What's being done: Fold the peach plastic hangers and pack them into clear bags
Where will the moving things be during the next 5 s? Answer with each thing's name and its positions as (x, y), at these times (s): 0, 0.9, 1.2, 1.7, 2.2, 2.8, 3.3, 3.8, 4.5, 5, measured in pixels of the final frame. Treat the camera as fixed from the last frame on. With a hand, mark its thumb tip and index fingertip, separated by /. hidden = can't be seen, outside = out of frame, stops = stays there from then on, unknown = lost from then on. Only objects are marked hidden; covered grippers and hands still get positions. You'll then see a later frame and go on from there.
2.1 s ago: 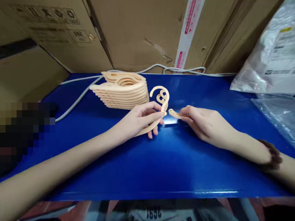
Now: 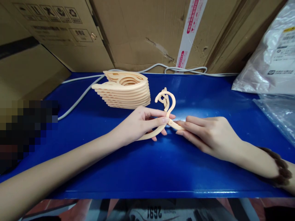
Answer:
peach hanger half with hook: (159, 129) (162, 128) (163, 130) (161, 129) (163, 129) (163, 128) (163, 130) (164, 132) (177, 127) (188, 131)
peach curved hanger arm: (177, 127) (178, 129) (178, 129) (181, 132) (186, 126) (186, 116) (184, 115) (180, 114) (194, 104) (191, 96)
left hand: (171, 120)/(177, 119) (171, 122)/(174, 130) (172, 123)/(171, 137) (168, 131)/(170, 123) (172, 132)/(174, 125) (172, 131)/(169, 127) (175, 134)/(172, 125) (176, 136)/(172, 126) (172, 133)/(170, 126) (175, 137)/(163, 134)
right hand: (181, 132)/(178, 129) (182, 133)/(181, 133) (181, 133)/(179, 134) (181, 135)/(179, 135) (181, 129)/(185, 120) (189, 118)/(185, 115) (183, 124)/(178, 115) (181, 127)/(176, 116) (188, 111)/(192, 114) (197, 109)/(195, 107)

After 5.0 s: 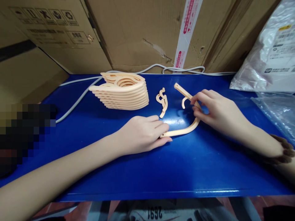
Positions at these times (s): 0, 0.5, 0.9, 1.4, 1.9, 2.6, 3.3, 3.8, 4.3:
peach hanger half with hook: (187, 131) (191, 129) (194, 125) (194, 124) (186, 125) (181, 124) (181, 122) (178, 123) (177, 124)
peach curved hanger arm: (189, 96) (186, 102) (188, 102) (188, 103) (184, 103) (196, 99) (196, 97) (195, 100) (194, 100)
small peach hanger clip: (160, 101) (160, 101) (161, 104) (166, 120) (168, 119) (166, 111) (163, 111) (161, 119) (162, 122)
small peach hanger clip: (162, 94) (162, 94) (165, 98) (159, 109) (155, 113) stops
left hand: (173, 137)/(161, 134) (170, 138)/(172, 118) (169, 129)/(167, 120) (164, 120)/(153, 121) (164, 125)/(164, 118) (156, 113)/(165, 107) (162, 116)/(157, 113) (160, 121)/(158, 116) (159, 124)/(158, 122)
right hand: (195, 109)/(193, 106) (195, 109)/(191, 109) (198, 106)/(194, 106) (199, 106)/(194, 106) (187, 119)/(184, 117) (182, 127)/(183, 125) (182, 125)/(180, 121) (181, 126)/(176, 121) (180, 127)/(173, 121)

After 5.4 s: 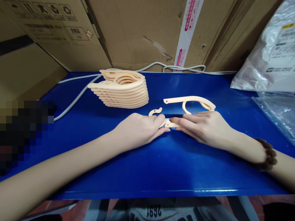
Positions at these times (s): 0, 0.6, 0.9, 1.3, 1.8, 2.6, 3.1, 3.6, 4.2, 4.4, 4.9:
peach hanger half with hook: (175, 125) (174, 123) (176, 124) (177, 124) (175, 125) (175, 125) (176, 124) (176, 124) (176, 124) (177, 121) (178, 119)
peach curved hanger arm: (192, 98) (190, 99) (189, 102) (188, 104) (192, 99) (193, 100) (193, 99) (193, 98) (192, 97) (192, 98) (190, 100)
left hand: (167, 128)/(157, 123) (166, 123)/(156, 123) (167, 124)/(154, 124) (168, 125)/(152, 123) (166, 125)/(153, 124) (168, 131)/(152, 125) (170, 134)/(154, 128) (170, 132)/(154, 127) (168, 130)/(154, 126) (166, 124)/(157, 122) (166, 121)/(157, 119)

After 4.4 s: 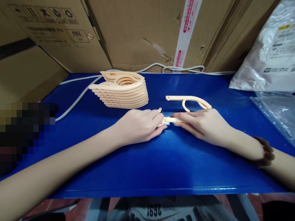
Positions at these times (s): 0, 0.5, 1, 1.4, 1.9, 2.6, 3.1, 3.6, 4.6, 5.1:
peach hanger half with hook: (176, 120) (177, 119) (186, 120) (186, 120) (188, 126) (183, 136) (180, 135) (176, 136) (181, 132) (182, 133)
peach curved hanger arm: (191, 98) (189, 100) (186, 100) (186, 100) (187, 102) (186, 99) (186, 99) (186, 99) (184, 102) (184, 105)
small peach hanger clip: (162, 122) (161, 121) (158, 121) (157, 121) (158, 125) (157, 137) (156, 132) (170, 120) (179, 126) hidden
left hand: (165, 124)/(157, 122) (165, 121)/(157, 119) (161, 119)/(152, 120) (161, 119)/(153, 119) (163, 124)/(155, 124) (160, 124)/(161, 127) (161, 118)/(163, 119) (163, 123)/(170, 124) (170, 135)/(175, 129) (165, 131)/(175, 128)
right hand: (178, 122)/(174, 117) (178, 122)/(175, 117) (191, 102)/(189, 102) (188, 106)/(186, 108) (187, 109)/(184, 110) (186, 109)/(183, 107) (185, 110)/(181, 106) (185, 109)/(180, 106) (184, 112)/(180, 110) (183, 115)/(184, 115)

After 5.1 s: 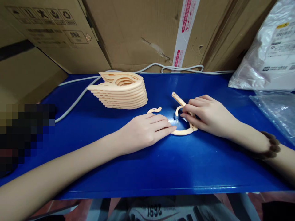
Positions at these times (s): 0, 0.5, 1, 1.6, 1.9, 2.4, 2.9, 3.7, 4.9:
peach hanger half with hook: (182, 133) (184, 145) (185, 147) (187, 151) (186, 153) (184, 157) (158, 151) (156, 112) (161, 109)
peach curved hanger arm: (183, 104) (175, 118) (180, 126) (184, 128) (186, 130) (188, 134) (178, 141) (159, 127) (160, 128)
small peach hanger clip: (153, 110) (153, 110) (153, 110) (153, 110) (153, 110) (151, 116) (162, 108) (205, 101) (187, 125)
left hand: (164, 130)/(174, 128) (170, 138)/(177, 137) (174, 143)/(178, 141) (176, 144)/(181, 144) (174, 145)/(180, 144) (173, 150)/(178, 148) (168, 138)/(174, 136) (152, 114)/(158, 115) (169, 135)/(169, 118)
right hand: (182, 114)/(183, 114) (180, 127)/(179, 126) (179, 119)/(171, 111) (170, 121)/(156, 113) (169, 123)/(154, 116) (159, 116)/(152, 112) (174, 106)/(174, 108) (197, 87)/(200, 97) (178, 127)/(177, 124)

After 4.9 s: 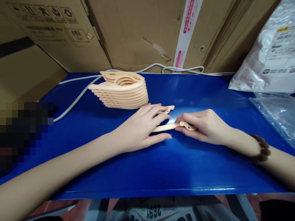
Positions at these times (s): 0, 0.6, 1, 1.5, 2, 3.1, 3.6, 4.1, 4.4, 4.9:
peach hanger half with hook: (162, 109) (165, 109) (166, 107) (168, 108) (167, 106) (169, 110) (169, 111) (170, 111) stops
peach curved hanger arm: (160, 128) (166, 121) (169, 121) (169, 124) (168, 122) (169, 123) (169, 123) (169, 124) stops
small peach hanger clip: (188, 126) (189, 117) (182, 113) (184, 118) (185, 117) (183, 119) (182, 119) (182, 120) (182, 121) (183, 124)
left hand: (169, 136)/(170, 118) (168, 127)/(169, 121) (166, 125)/(167, 125) (168, 129)/(173, 123) (167, 127)/(171, 121) (167, 128)/(174, 120) (167, 128)/(173, 121) (167, 128)/(171, 125) (167, 128)/(171, 127) (167, 130)/(169, 129)
right hand: (178, 128)/(177, 125) (180, 121)/(181, 116) (181, 114)/(180, 117) (177, 121)/(180, 124) (176, 122)/(181, 125) (179, 124)/(185, 126) (179, 125)/(185, 124) (178, 125)/(188, 125) stops

